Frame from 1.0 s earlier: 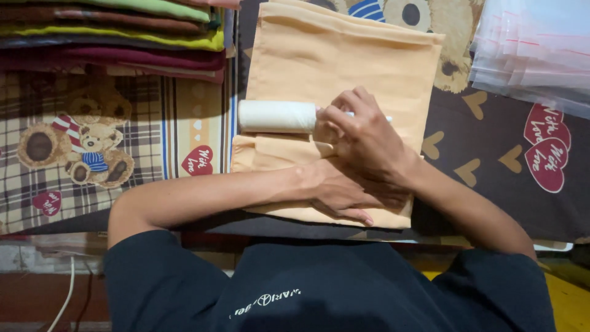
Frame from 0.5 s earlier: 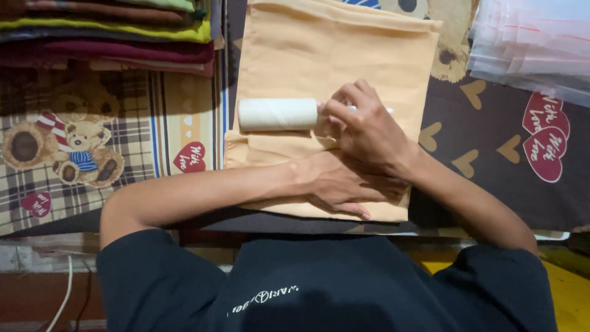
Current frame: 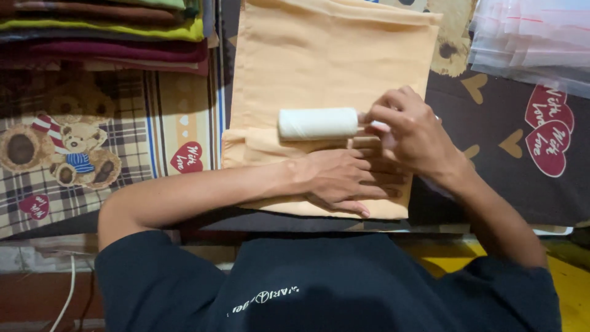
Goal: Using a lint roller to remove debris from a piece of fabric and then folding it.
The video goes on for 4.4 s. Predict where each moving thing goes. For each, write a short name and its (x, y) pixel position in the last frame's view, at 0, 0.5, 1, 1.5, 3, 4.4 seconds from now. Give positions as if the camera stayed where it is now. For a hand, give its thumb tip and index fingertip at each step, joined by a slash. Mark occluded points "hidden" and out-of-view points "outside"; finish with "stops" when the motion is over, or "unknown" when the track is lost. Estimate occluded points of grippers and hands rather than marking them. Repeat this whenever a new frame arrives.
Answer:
white lint roller: (330, 124) (344, 124) (360, 122) (366, 113) (353, 85) (391, 73)
right hand: (381, 124)/(369, 120) (385, 129)/(382, 123) (402, 125)/(402, 120) (414, 115)/(406, 112) (386, 89)/(397, 97) (439, 87)/(431, 83)

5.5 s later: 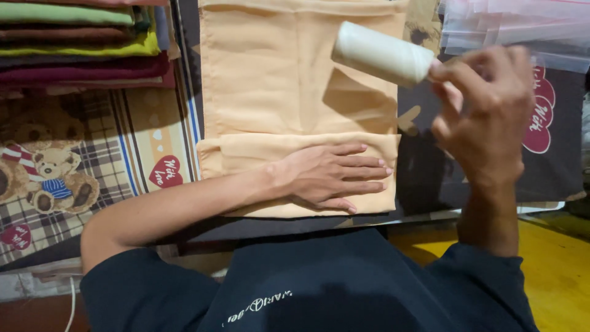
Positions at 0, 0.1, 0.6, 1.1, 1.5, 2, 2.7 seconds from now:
white lint roller: (395, 58) (387, 81) (356, 103) (357, 106) (371, 123) (391, 116) (401, 62)
right hand: (433, 84)/(436, 76) (426, 99)/(432, 91) (403, 110)/(404, 106) (408, 113)/(398, 108) (422, 119)/(414, 115) (443, 116)/(437, 112) (442, 83)/(440, 76)

